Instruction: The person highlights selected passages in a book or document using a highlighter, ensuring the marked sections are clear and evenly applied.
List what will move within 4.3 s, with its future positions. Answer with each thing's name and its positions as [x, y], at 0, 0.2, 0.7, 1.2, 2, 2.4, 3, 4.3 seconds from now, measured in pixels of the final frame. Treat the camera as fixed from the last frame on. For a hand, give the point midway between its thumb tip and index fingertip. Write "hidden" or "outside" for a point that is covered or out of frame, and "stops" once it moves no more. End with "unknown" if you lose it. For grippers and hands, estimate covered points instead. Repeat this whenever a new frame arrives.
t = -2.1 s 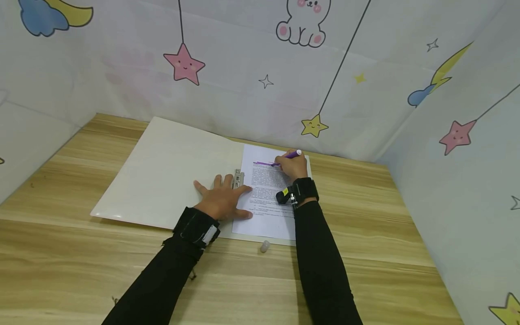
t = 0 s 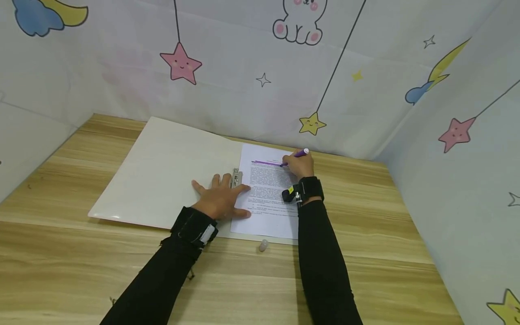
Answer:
purple highlighter: [295, 157] [296, 157] [300, 157] [303, 158] [308, 159] [312, 159] [314, 160] [269, 154]
right hand: [282, 161] [283, 161] [286, 161] [290, 162] [296, 163] [299, 163] [301, 163] [254, 158]

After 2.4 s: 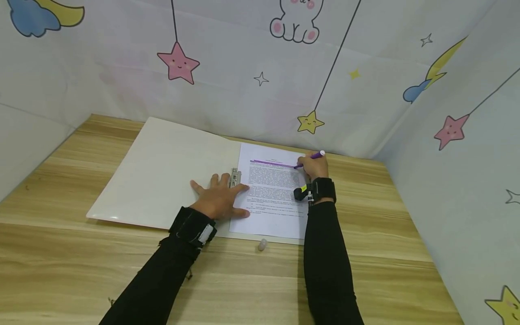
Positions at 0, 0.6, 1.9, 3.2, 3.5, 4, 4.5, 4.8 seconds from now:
purple highlighter: [310, 159] [313, 159] [267, 153] [268, 155] [269, 155] [271, 155] stops
right hand: [298, 163] [300, 162] [252, 158] [253, 159] [256, 159] [258, 159] [261, 160] [263, 160]

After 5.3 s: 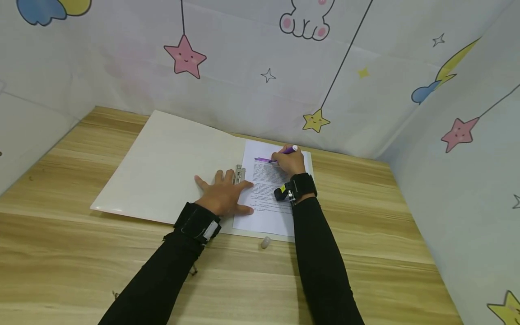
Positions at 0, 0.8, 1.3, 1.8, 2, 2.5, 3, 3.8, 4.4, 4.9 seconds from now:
purple highlighter: [283, 154] [288, 154] [291, 154] [294, 155] [295, 155] [298, 155] [300, 155] [303, 155] [308, 156] [311, 158]
right hand: [271, 158] [275, 158] [278, 159] [281, 160] [282, 160] [284, 160] [287, 160] [291, 160] [295, 161] [298, 162]

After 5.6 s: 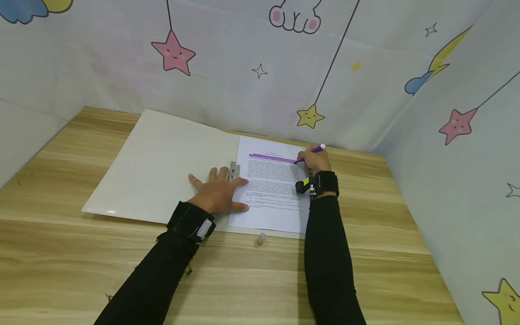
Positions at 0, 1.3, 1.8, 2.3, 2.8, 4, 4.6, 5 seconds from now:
purple highlighter: [310, 153] [273, 145] [268, 150] [266, 151] [266, 151] [271, 151] [274, 151] [276, 151]
right hand: [298, 158] [260, 149] [251, 154] [250, 154] [251, 155] [256, 156] [260, 156] [262, 156]

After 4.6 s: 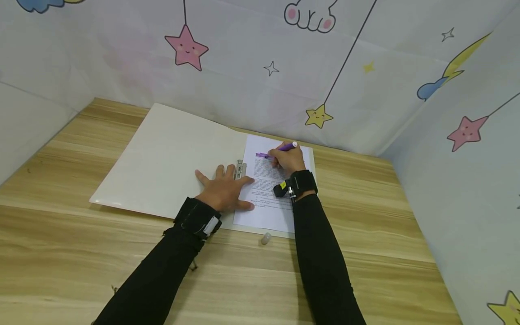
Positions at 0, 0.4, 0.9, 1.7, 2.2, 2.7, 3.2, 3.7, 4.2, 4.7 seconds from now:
purple highlighter: [282, 150] [284, 150] [286, 150] [291, 151] [295, 151] [299, 151] [303, 152] [306, 152] [312, 153] [316, 154]
right hand: [267, 154] [270, 155] [272, 155] [277, 156] [281, 156] [285, 156] [288, 157] [293, 157] [297, 158] [302, 159]

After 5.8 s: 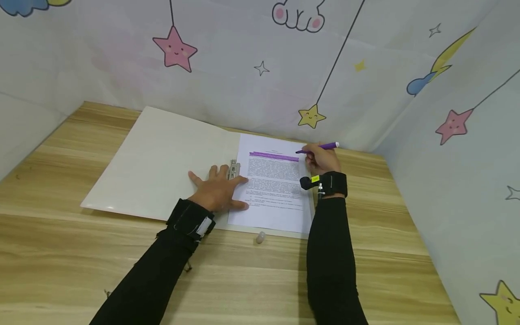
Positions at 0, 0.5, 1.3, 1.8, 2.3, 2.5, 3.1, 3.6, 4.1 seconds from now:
purple highlighter: [318, 148] [268, 146] [265, 148] [265, 148] [268, 148] [270, 148] [274, 148] [277, 149] [281, 149]
right hand: [300, 150] [253, 150] [250, 152] [251, 152] [254, 153] [256, 153] [260, 154] [263, 155] [268, 154]

